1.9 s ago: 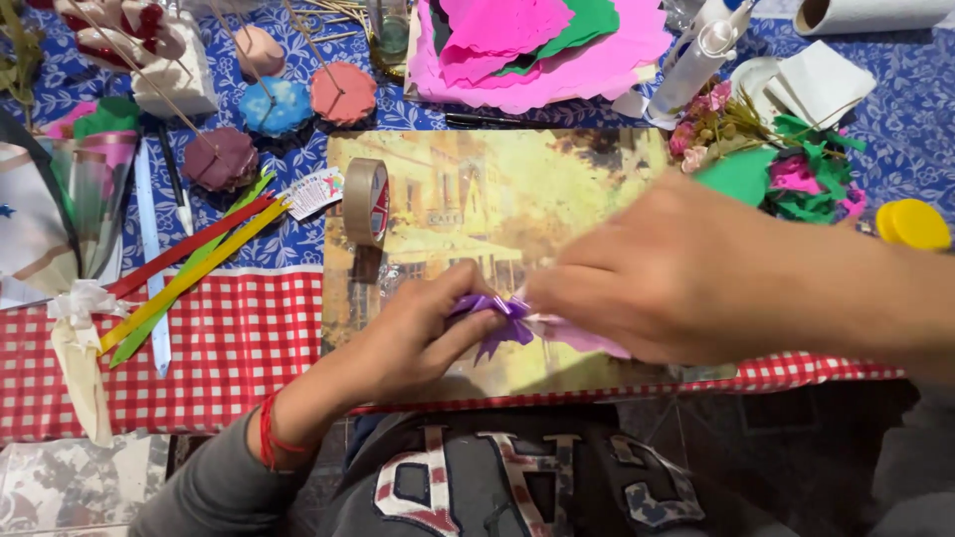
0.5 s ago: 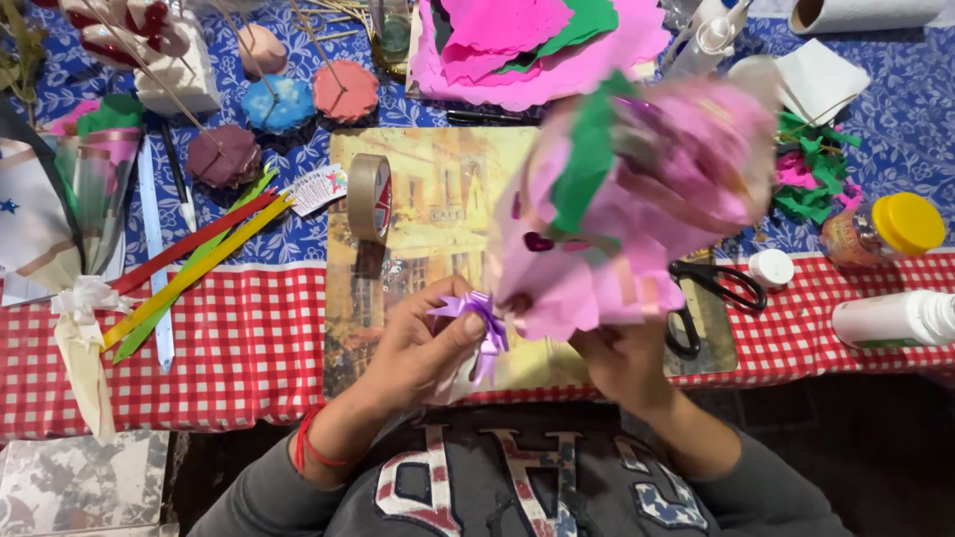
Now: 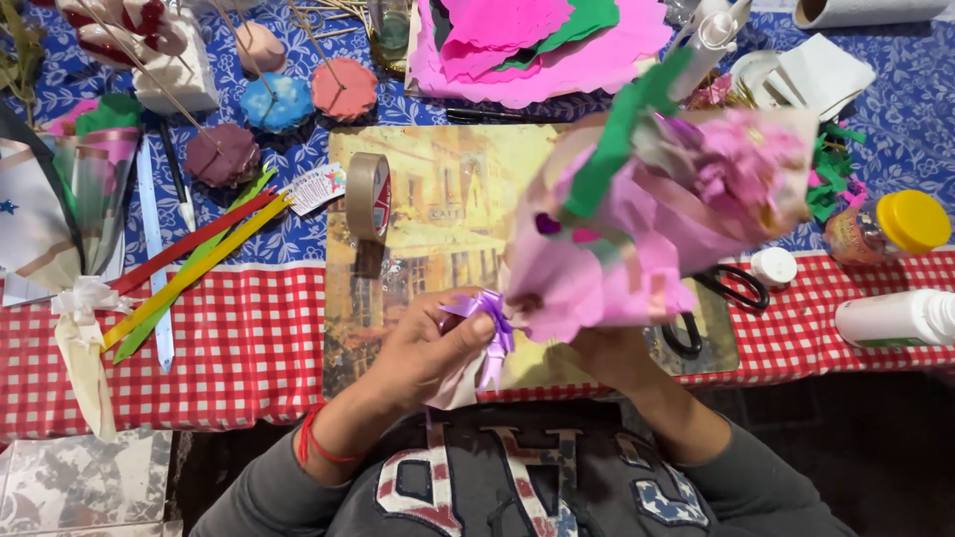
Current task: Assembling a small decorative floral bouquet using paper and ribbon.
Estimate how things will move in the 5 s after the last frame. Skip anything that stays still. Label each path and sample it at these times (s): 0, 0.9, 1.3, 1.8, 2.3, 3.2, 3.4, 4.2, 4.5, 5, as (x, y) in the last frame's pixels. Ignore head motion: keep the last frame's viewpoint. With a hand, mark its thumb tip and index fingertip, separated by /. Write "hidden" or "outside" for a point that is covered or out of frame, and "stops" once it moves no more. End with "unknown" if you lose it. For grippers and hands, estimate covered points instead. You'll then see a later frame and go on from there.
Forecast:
pink paper-wrapped bouquet: (619, 231) (619, 256) (592, 215) (554, 193) (590, 218) (571, 223) (549, 230) (567, 240) (562, 245) (608, 225)
purple ribbon bow: (486, 316) (508, 323) (500, 314) (480, 304) (507, 318) (520, 325) (522, 321) (537, 293) (527, 308) (544, 269)
left hand: (486, 323)/(505, 326) (509, 330)/(526, 334) (500, 320)/(507, 310) (482, 307)/(489, 312) (508, 323)/(511, 314) (515, 341)/(504, 306) (517, 341)/(503, 308) (466, 308)/(475, 334) (510, 313)/(512, 325) (541, 382)/(555, 359)
right hand: (556, 341)/(555, 304) (556, 342)/(543, 309) (536, 333)/(529, 304) (673, 301)/(651, 329) (543, 320)/(538, 296) (544, 324)/(540, 318) (544, 318)/(536, 300) (559, 306)/(547, 286) (554, 316)/(541, 294) (555, 288)/(553, 282)

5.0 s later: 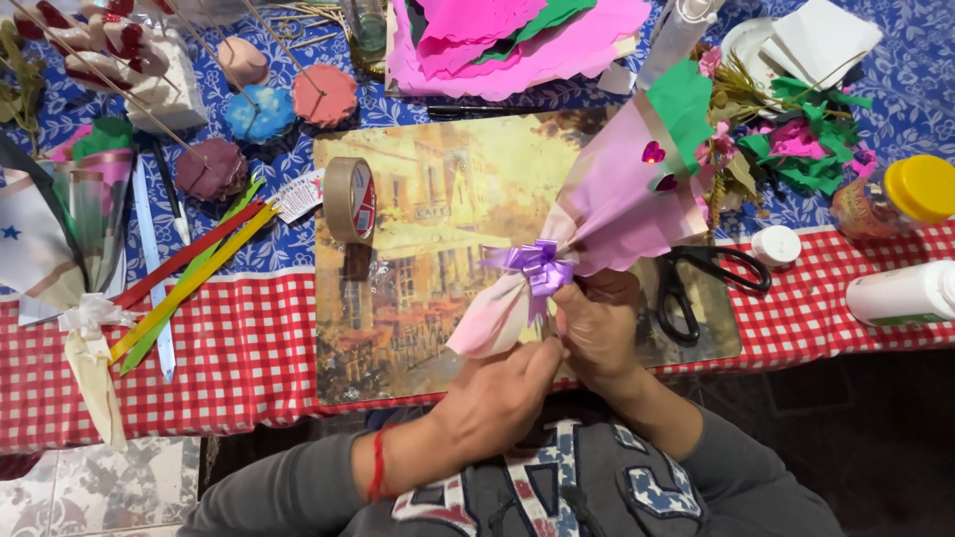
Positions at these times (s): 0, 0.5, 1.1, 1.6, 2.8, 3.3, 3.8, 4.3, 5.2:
pink paper-wrapped bouquet: (604, 216) (619, 211) (598, 224) (594, 237) (552, 232) (551, 232) (550, 239) (555, 233) (550, 240)
purple ribbon bow: (539, 265) (560, 261) (541, 275) (543, 306) (508, 271) (504, 270) (505, 282) (505, 284) (501, 291)
left hand: (539, 380)/(552, 357) (503, 401)/(506, 375) (497, 280)/(503, 261) (497, 305)/(502, 308) (527, 314)/(535, 338) (534, 316)/(533, 344) (479, 307)/(503, 316) (500, 308)/(513, 327) (507, 310)/(510, 307)
right hand: (553, 284)/(550, 277) (570, 275)/(570, 255) (554, 289)/(551, 268) (573, 321)/(563, 282) (529, 280)/(526, 286) (524, 278)/(512, 288) (522, 297)/(512, 290) (533, 288)/(518, 279) (523, 309)/(513, 320)

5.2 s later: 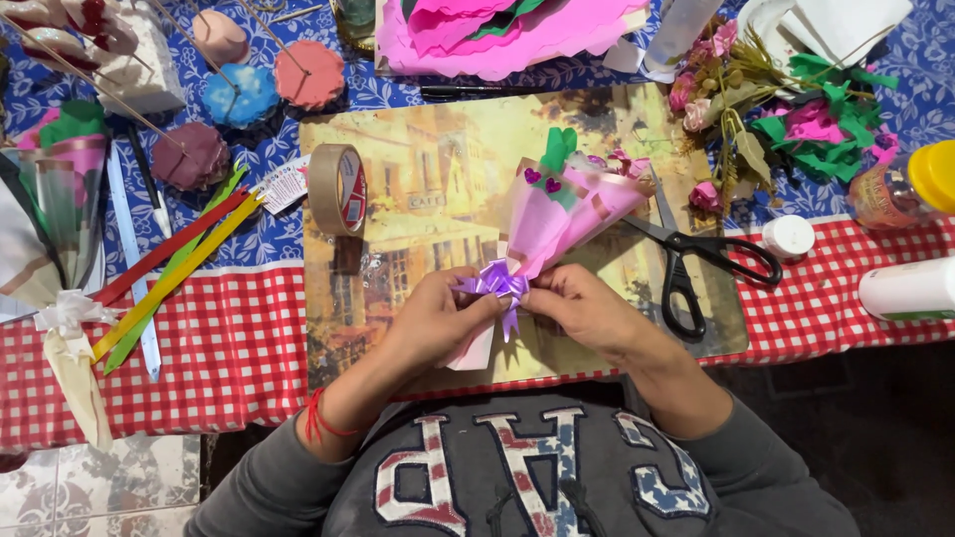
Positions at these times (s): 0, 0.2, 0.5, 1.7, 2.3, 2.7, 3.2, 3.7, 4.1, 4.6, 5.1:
pink paper-wrapped bouquet: (548, 231) (543, 232) (547, 225) (550, 224) (551, 224) (554, 223) (562, 233) (569, 232) stops
purple ribbon bow: (498, 283) (493, 287) (499, 289) (526, 302) (523, 308) (534, 309) (536, 311) (545, 307) (545, 301) (539, 289) (536, 286)
left hand: (504, 303)/(507, 300) (494, 317)/(469, 265) (513, 315)/(529, 287) (523, 298)/(528, 291) (525, 302)/(522, 296) (532, 299)/(533, 286) (541, 301)/(535, 285) (550, 297)/(536, 286) (551, 291)/(542, 277) (560, 297)/(547, 284) (556, 308)/(551, 287)
right hand: (521, 302)/(511, 313) (520, 298)/(516, 316) (522, 299)/(516, 311) (625, 262)/(623, 266) (539, 299)/(542, 291) (545, 319)/(547, 307) (566, 304)/(561, 284) (561, 309)/(563, 285) (563, 298)/(568, 278) (574, 296)/(565, 278) (562, 297)/(562, 284)

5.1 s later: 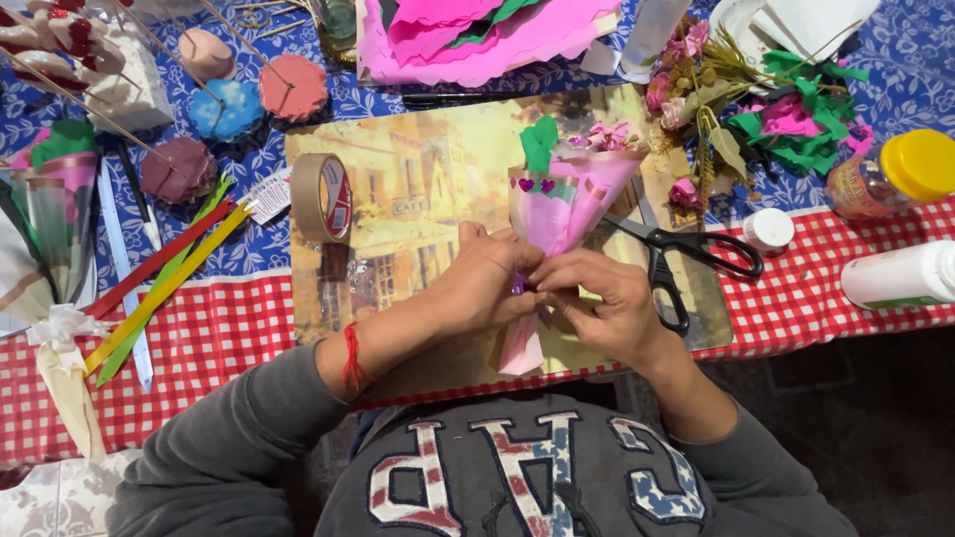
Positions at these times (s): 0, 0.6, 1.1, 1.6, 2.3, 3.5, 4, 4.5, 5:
right hand: (547, 294)/(546, 281) (542, 306)/(528, 286) (559, 304)/(549, 292) (563, 313)/(545, 296) (561, 295)/(559, 275) (568, 289)/(560, 267) (556, 289)/(551, 269) (557, 289)/(555, 274) (547, 294)/(547, 272)

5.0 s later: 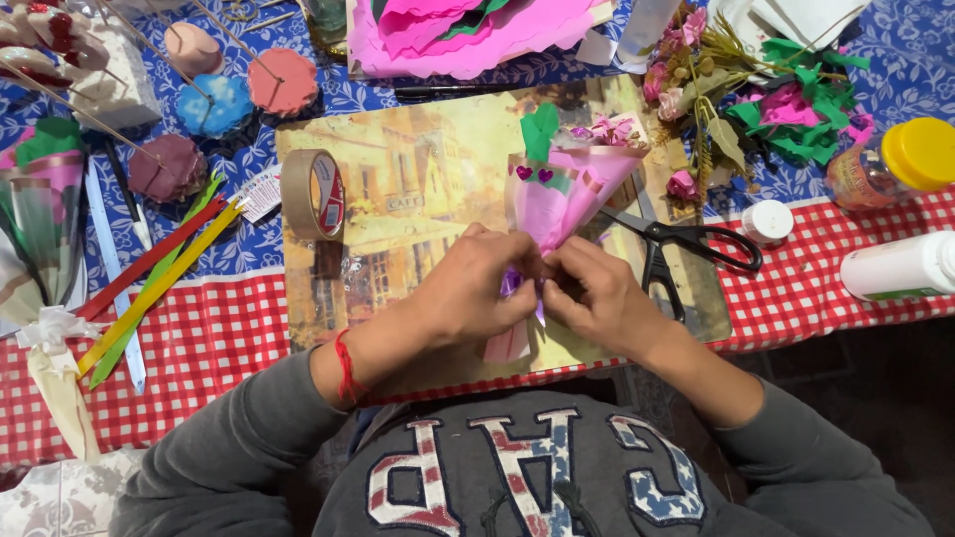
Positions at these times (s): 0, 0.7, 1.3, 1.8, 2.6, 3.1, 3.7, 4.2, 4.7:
pink paper-wrapped bouquet: (554, 218) (555, 218) (553, 218) (554, 216) (553, 217) (558, 219) (565, 220) (570, 234) (569, 225)
purple ribbon bow: (516, 283) (534, 288) (531, 287) (535, 288) (536, 288) (535, 284) (531, 285) (525, 283) hidden
left hand: (532, 289)/(534, 268) (533, 285)/(542, 267) (532, 282)/(535, 268) (532, 282)/(532, 264) (529, 289)/(534, 271) (530, 267)/(533, 246) (524, 249)/(531, 236) (533, 237)/(540, 227) (560, 256)/(541, 276)
right hand: (546, 289)/(545, 266) (548, 279)/(553, 266) (545, 282)/(547, 267) (548, 279)/(551, 262) (549, 275)/(555, 265) (550, 291)/(552, 279) (559, 309)/(557, 295) (554, 332)/(555, 322) (548, 326)/(548, 314)

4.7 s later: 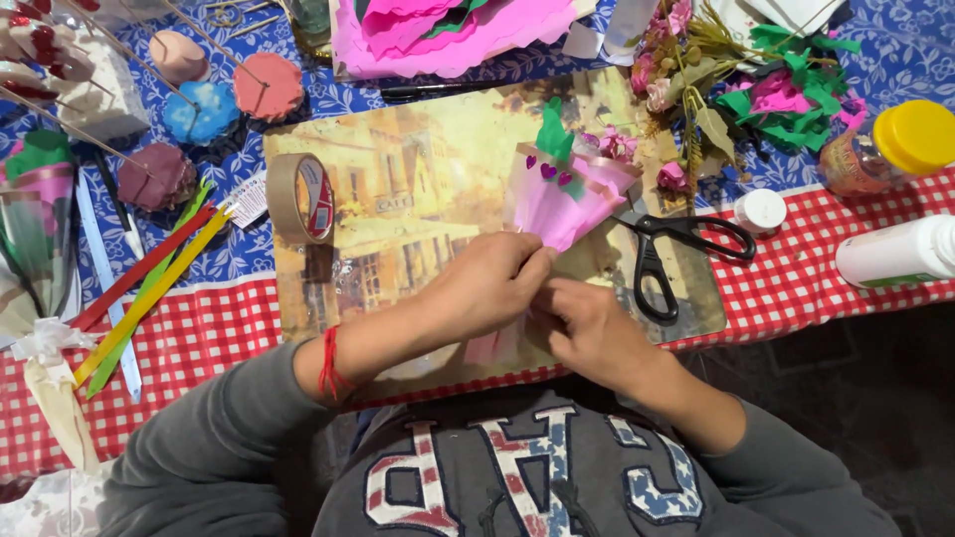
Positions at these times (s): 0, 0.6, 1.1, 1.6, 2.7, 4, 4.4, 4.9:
purple ribbon bow: hidden hidden (535, 285) (529, 279) (530, 288) (518, 281) stops
left hand: (551, 253)/(532, 273) (553, 281)/(537, 280) (546, 288)/(530, 291) (548, 298)/(539, 275) (535, 269)/(537, 255) (525, 233)/(525, 230) (522, 254)/(530, 246) (493, 185)/(467, 227)
right hand: (541, 323)/(541, 311) (565, 294)/(559, 277) (553, 286)/(548, 269) (564, 292)/(552, 273) (548, 280)/(557, 265) (544, 315)/(542, 296) (543, 311)/(544, 298) (545, 332)/(541, 317)

